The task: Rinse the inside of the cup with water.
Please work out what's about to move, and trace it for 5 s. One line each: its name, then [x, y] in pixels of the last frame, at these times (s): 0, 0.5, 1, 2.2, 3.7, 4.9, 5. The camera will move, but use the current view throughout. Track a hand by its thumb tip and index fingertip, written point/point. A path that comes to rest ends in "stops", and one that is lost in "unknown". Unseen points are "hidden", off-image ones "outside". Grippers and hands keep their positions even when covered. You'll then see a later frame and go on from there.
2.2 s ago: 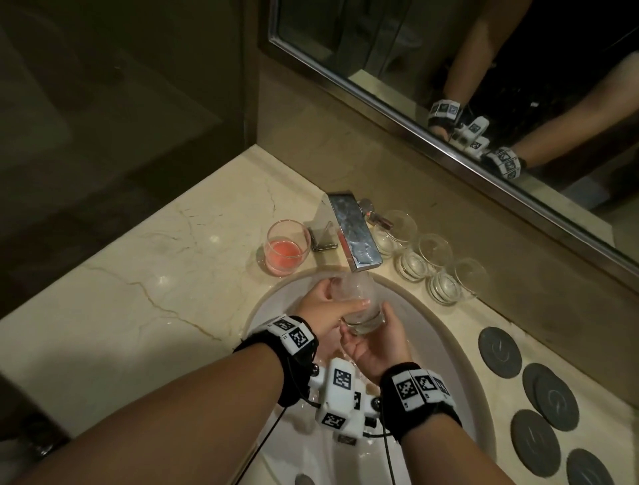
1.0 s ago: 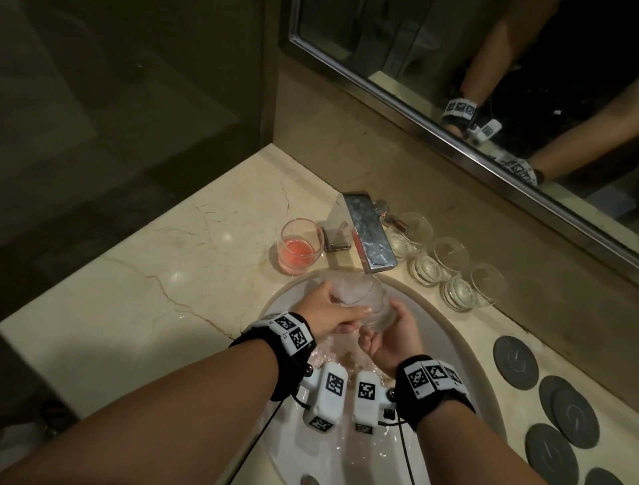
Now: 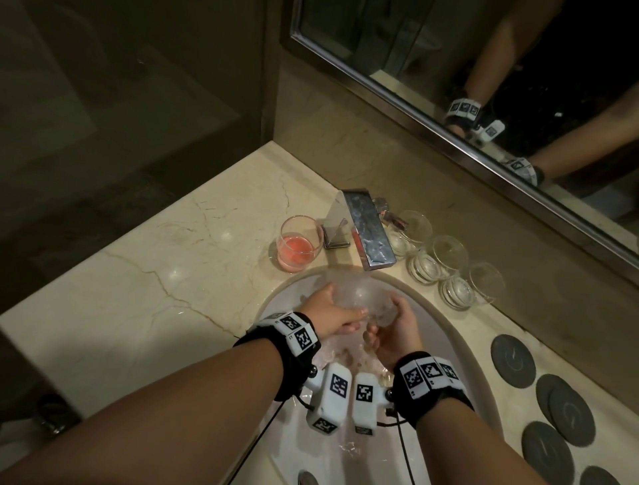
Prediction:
clear glass tumbler: [367, 301] [408, 322] [396, 322] [504, 353] [508, 316] stops
clear glass tumbler: [299, 244] [299, 244] [299, 244] [299, 244] [299, 244] [365, 307] [370, 312]
left hand: [366, 312]/[336, 285] [373, 330]/[345, 325] [354, 315]/[354, 347] [420, 378]/[400, 353] [320, 275]/[258, 244] [390, 303]/[354, 286] [385, 310]/[356, 285]
right hand: [385, 293]/[365, 303] [390, 316]/[408, 296] [369, 322]/[397, 291] [476, 350]/[526, 353] [426, 343]/[453, 337] [386, 311]/[361, 309] [394, 312]/[362, 309]

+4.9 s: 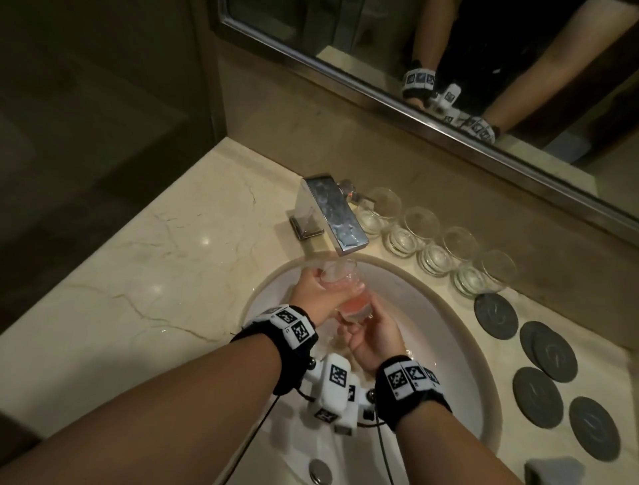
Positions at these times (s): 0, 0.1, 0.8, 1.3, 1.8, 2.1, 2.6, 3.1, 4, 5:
clear glass tumbler: [346, 291] [352, 295] [333, 299] [351, 291] [355, 284] [353, 284] [357, 283] [351, 285] [373, 292] [346, 289]
left hand: [368, 284]/[332, 273] [365, 291]/[335, 272] [354, 302]/[342, 312] [354, 293]/[332, 270] [366, 292]/[347, 273] [358, 292]/[341, 271] [353, 288]/[333, 269] [353, 289]/[333, 270] [358, 295]/[354, 311] [342, 292]/[326, 282]
right hand: [368, 292]/[344, 293] [376, 291]/[344, 293] [367, 281]/[371, 285] [371, 282]/[338, 297] [375, 278]/[342, 290] [373, 277]/[340, 287] [378, 274]/[348, 284] [369, 276]/[339, 283] [353, 290]/[377, 266] [365, 290]/[333, 298]

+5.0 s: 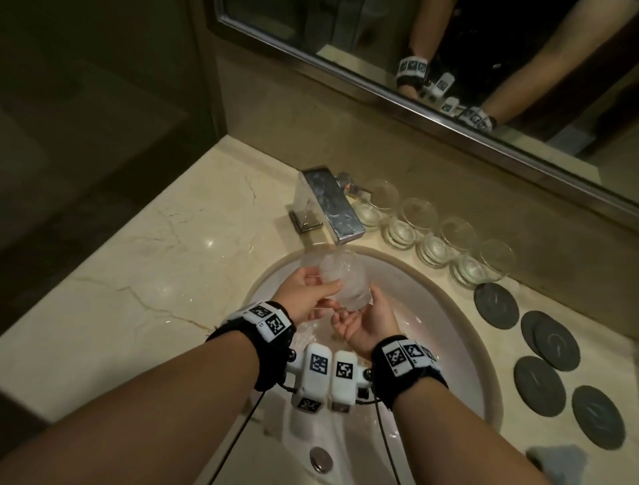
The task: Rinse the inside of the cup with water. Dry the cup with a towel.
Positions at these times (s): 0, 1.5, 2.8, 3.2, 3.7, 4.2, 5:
clear glass tumbler: [345, 280] [303, 289] [268, 228] [263, 233] stops
left hand: [341, 283]/[326, 273] [315, 310]/[288, 262] [278, 250]/[257, 205] [267, 261]/[236, 208] [256, 277]/[242, 260] [294, 254]/[282, 236] [313, 253]/[301, 236]
right hand: [364, 281]/[333, 289] [300, 341]/[344, 297] [346, 380]/[374, 357] [344, 387]/[373, 364] [353, 339]/[363, 314] [385, 221]/[380, 198] [380, 215]/[361, 203]

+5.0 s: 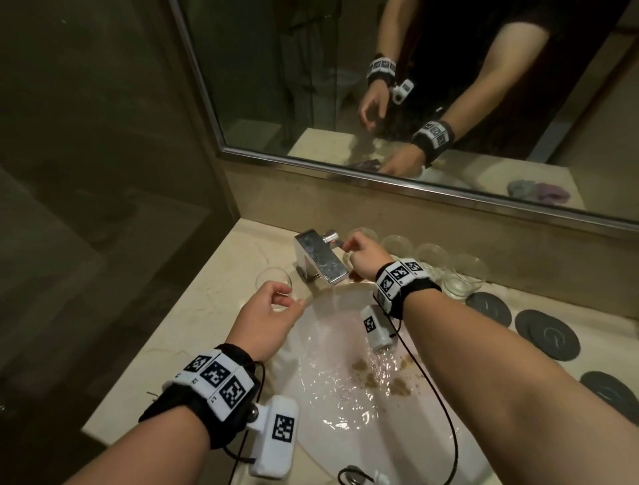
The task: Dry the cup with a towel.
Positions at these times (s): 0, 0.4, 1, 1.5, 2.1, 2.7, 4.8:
grey and purple towel: outside outside outside outside outside [477, 410] hidden
left hand: [303, 296]/[294, 286] [310, 289]/[302, 280] [429, 346]/[422, 332] [495, 368]/[484, 358] [513, 382]/[501, 375] [485, 391]/[490, 308] [272, 348]/[258, 347]
right hand: [359, 257]/[343, 251] [355, 267]/[355, 251] [438, 377]/[436, 365] outside [593, 469]/[579, 453] [607, 350]/[638, 354] unknown

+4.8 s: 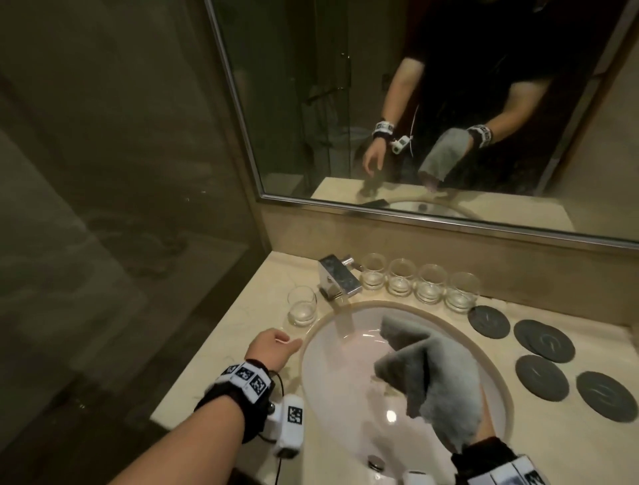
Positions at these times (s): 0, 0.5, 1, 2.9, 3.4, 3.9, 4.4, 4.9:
clear glass tumbler: [303, 306] [303, 306] [299, 301] [396, 345] [421, 341] [421, 358] [440, 355] [454, 347]
grey and purple towel: hidden hidden hidden [445, 412] [455, 399] [449, 417] [487, 424] [516, 420]
left hand: [303, 341]/[291, 343] [312, 325]/[284, 306] [309, 314]/[292, 293] [407, 326]/[385, 316] [404, 318]/[403, 309] [397, 326]/[391, 330] [427, 357]/[425, 320] [439, 337]/[433, 301]

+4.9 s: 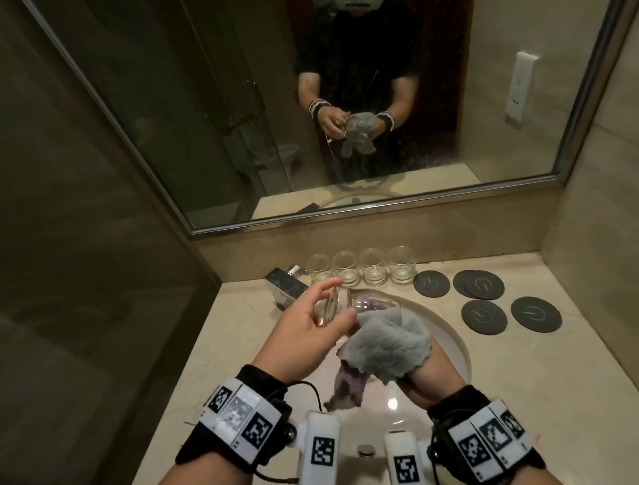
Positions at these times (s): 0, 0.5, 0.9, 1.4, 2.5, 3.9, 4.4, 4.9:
clear glass tumbler: [356, 310] [355, 315] [345, 304] [332, 284] [349, 298] [345, 295] [351, 293] [345, 301]
grey and purple towel: [382, 348] [372, 343] [363, 330] [369, 305] [368, 326] [376, 323] [372, 322] [376, 332]
left hand: [355, 307]/[348, 278] [335, 298]/[334, 287] [329, 300]/[327, 288] [326, 278]/[318, 257] [313, 285]/[320, 271] [337, 305]/[326, 267] [324, 288]/[322, 270] [339, 315]/[331, 276]
right hand: [383, 338]/[362, 331] [359, 319]/[348, 325] [345, 305]/[342, 320] [353, 280]/[347, 292] [353, 303]/[344, 299] [353, 298]/[353, 308] [359, 299]/[355, 299] [360, 305]/[353, 296]

